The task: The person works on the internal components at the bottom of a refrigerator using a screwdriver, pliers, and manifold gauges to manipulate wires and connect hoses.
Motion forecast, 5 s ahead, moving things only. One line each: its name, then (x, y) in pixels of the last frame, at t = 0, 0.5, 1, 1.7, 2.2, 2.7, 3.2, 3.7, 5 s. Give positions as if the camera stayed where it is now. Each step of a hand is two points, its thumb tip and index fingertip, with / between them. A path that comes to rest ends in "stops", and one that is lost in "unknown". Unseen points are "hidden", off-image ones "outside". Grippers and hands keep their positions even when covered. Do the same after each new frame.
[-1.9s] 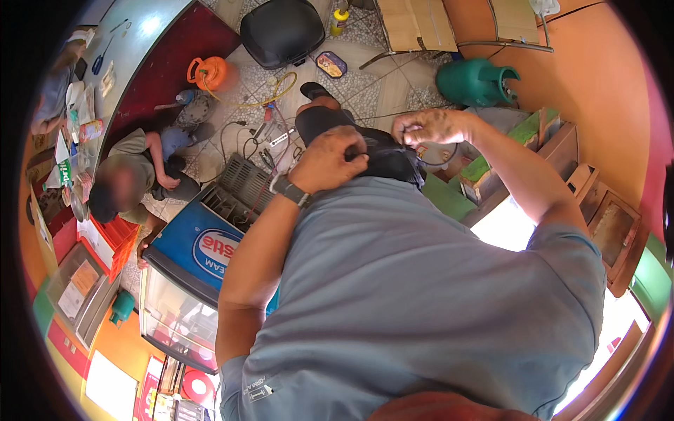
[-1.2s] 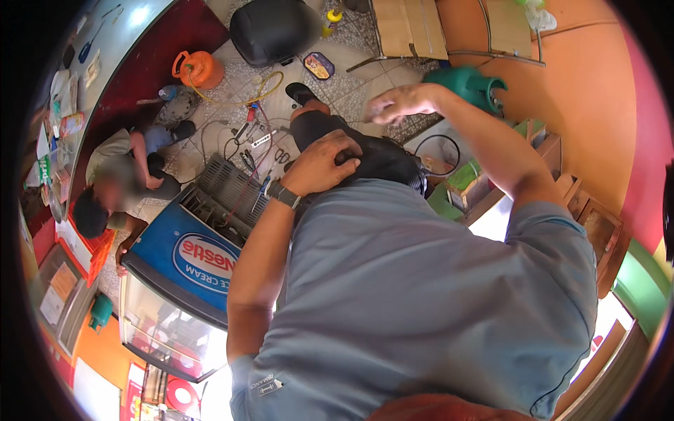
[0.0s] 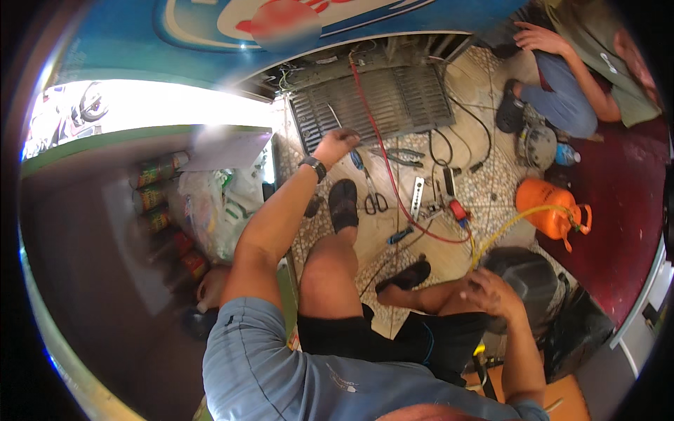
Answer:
long screwdriver with blue and black handle: (354, 155) (354, 155) (354, 155) (354, 155) (354, 155) (352, 144) (340, 121) (324, 96) (325, 88)
left hand: (357, 139)/(357, 137) (300, 71)/(299, 67) (301, 71)/(301, 65) (304, 72)/(302, 66) (301, 66)/(284, 75) (293, 71)/(289, 70) (293, 71)/(289, 64) (297, 71)/(293, 64) (300, 73)/(292, 67)
right hand: (466, 297)/(468, 281) (335, 195)/(334, 183) (369, 201)/(369, 194) (351, 177)/(353, 173) (352, 172)/(363, 155) (351, 154)/(358, 137) (340, 129)/(345, 117) (323, 101)/(324, 90) (324, 91)/(324, 84)

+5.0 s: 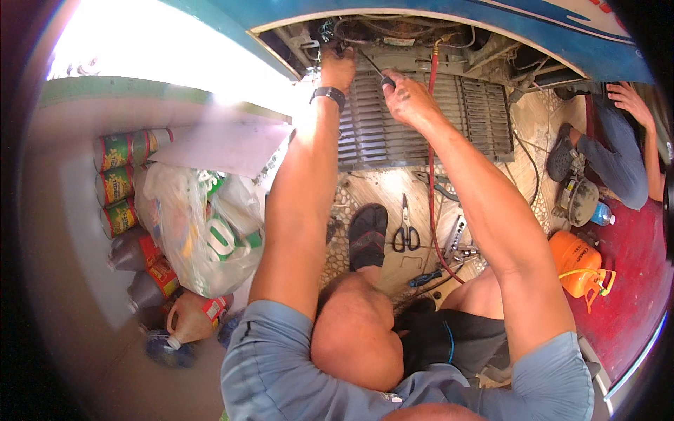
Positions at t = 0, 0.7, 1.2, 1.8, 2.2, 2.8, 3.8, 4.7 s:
long screwdriver with blue and black handle: (386, 80) (382, 86) (398, 77) (387, 78) (408, 76) (384, 76) (392, 74) (395, 62)
bundle of wires with black connector: (330, 35) (326, 32) (334, 33) (334, 33) (361, 37) (326, 35) (337, 33) (338, 42)
left hand: (347, 53)/(338, 42) (344, 51)/(339, 40) (356, 46)/(344, 37) (353, 47)/(339, 39) (377, 53)/(362, 46) (344, 49)/(335, 41) (359, 48)/(350, 38) (369, 43)/(352, 36)
right hand: (388, 84)/(386, 74) (386, 81)/(378, 78) (396, 72)/(391, 70) (388, 83)/(385, 70) (421, 102)/(412, 84) (380, 71)/(376, 74) (387, 80)/(389, 74) (413, 79)/(397, 63)

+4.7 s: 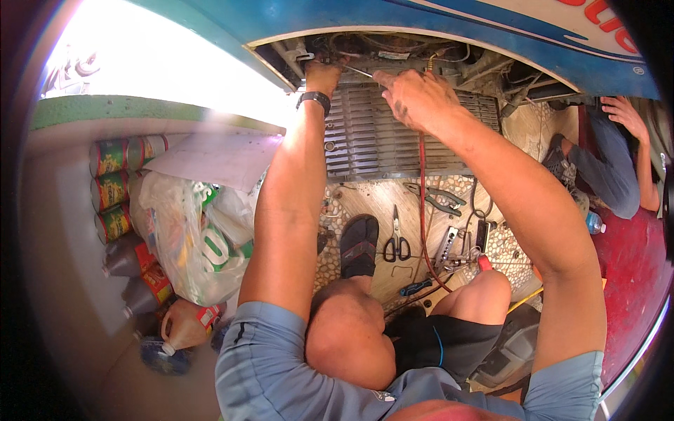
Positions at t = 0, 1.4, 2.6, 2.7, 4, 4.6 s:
long screwdriver with blue and black handle: (375, 78) (359, 86) (380, 244) stops
left hand: (351, 56)/(334, 49) (331, 53)/(320, 50) (328, 62)/(327, 59) (328, 62)/(328, 59) (330, 64)/(320, 68) (330, 69)/(322, 74)
right hand: (394, 93)/(378, 77) (359, 93)/(361, 81) (391, 252)/(400, 242) (391, 253)/(400, 242) (404, 240)/(412, 224) (404, 238)/(411, 223)

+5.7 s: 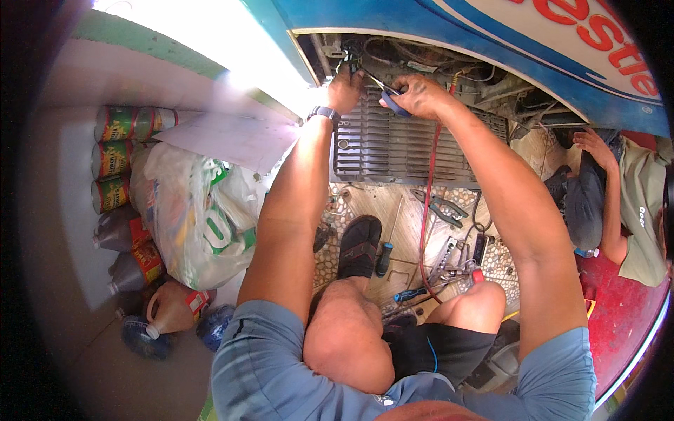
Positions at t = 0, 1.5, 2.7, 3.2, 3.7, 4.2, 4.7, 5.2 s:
scissors with dark blue handles: (386, 92) (379, 89) (382, 81) (384, 88) (370, 90) (416, 145) (415, 257) (426, 262)
bundle of wires with black connector: (348, 57) (360, 52) (347, 51) (367, 51) (352, 48) (355, 54) (355, 54) (369, 48)
small black electrical part: hidden hidden hidden hidden hidden (388, 118) (390, 214) (390, 214)
left hand: (363, 71)/(353, 67) (348, 61)/(363, 66) (347, 59)/(358, 62) (353, 63)/(364, 67) (344, 60)/(348, 69) (386, 115)/(381, 119) (365, 79)/(356, 80) (383, 64)/(380, 54)
right hand: (380, 104)/(395, 93) (381, 91)/(391, 84) (385, 93)/(393, 90) (387, 91)/(392, 94) (374, 99)/(382, 104) (405, 159)/(417, 150) (418, 266)/(425, 252) (423, 275)/(430, 255)

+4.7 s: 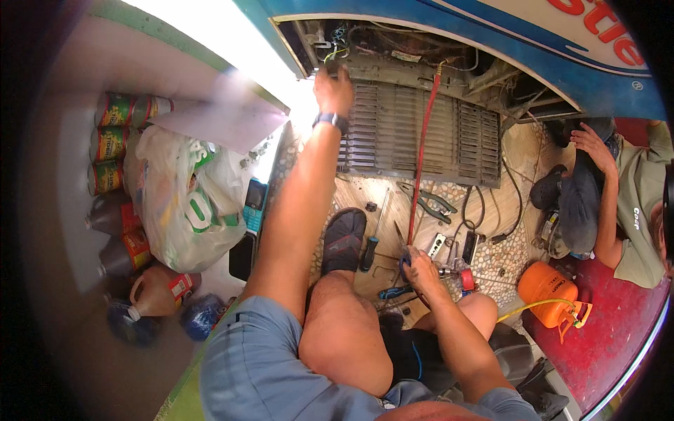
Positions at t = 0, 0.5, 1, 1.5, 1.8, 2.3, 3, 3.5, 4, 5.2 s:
scissors with dark blue handles: (405, 253) (419, 258) (413, 261) (412, 260) (416, 260) (414, 259) (416, 260) (414, 258) (419, 261) (414, 263)
bundle of wires with black connector: (338, 44) (364, 40) hidden hidden hidden hidden hidden hidden (364, 39) hidden
left hand: (361, 72)/(353, 73) (381, 59)/(379, 50) (360, 57)/(359, 42) (346, 32)/(347, 26) (359, 35)/(360, 29) (369, 36)/(364, 28) (364, 37)/(360, 26) (365, 53)/(363, 34) (373, 69)/(372, 56) (355, 32)/(357, 30)
right hand: (408, 262)/(416, 248) (414, 272)/(422, 252) (411, 274)/(420, 255) (410, 276)/(418, 255) (411, 276)/(418, 254) (410, 276)/(418, 254) (411, 274)/(418, 255) (414, 275)/(417, 255) (413, 267)/(418, 256) (409, 279)/(418, 257)

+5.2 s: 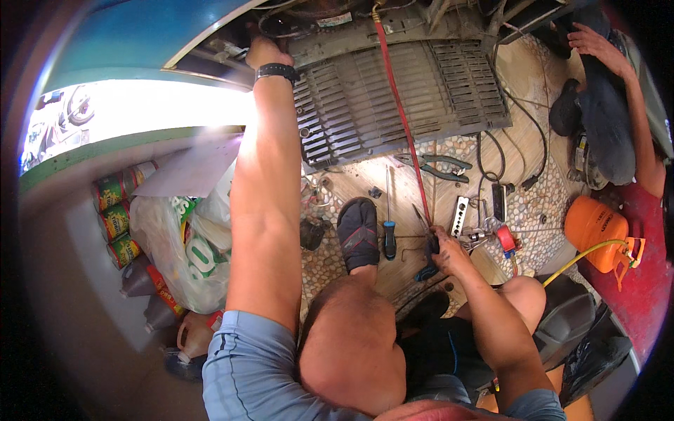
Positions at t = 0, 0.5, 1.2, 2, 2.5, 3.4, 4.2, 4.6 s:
bundle of wires with black connector: hidden hidden (256, 42) (258, 42) (266, 43) (279, 45) (265, 48) (263, 47)
left hand: (259, 29)/(263, 25) (254, 26)/(252, 21) (284, 60)/(278, 54) (279, 53)/(274, 44) (304, 54)/(304, 43) (255, 48)/(260, 49) (267, 53)/(260, 54) (265, 56)/(259, 54)
right hand: (433, 255)/(436, 228) (429, 256)/(428, 227) (447, 239)/(448, 216) (256, 60)/(261, 34) (233, 69)/(246, 51) (273, 55)/(277, 43) (284, 66)/(279, 49) (274, 63)/(273, 45)

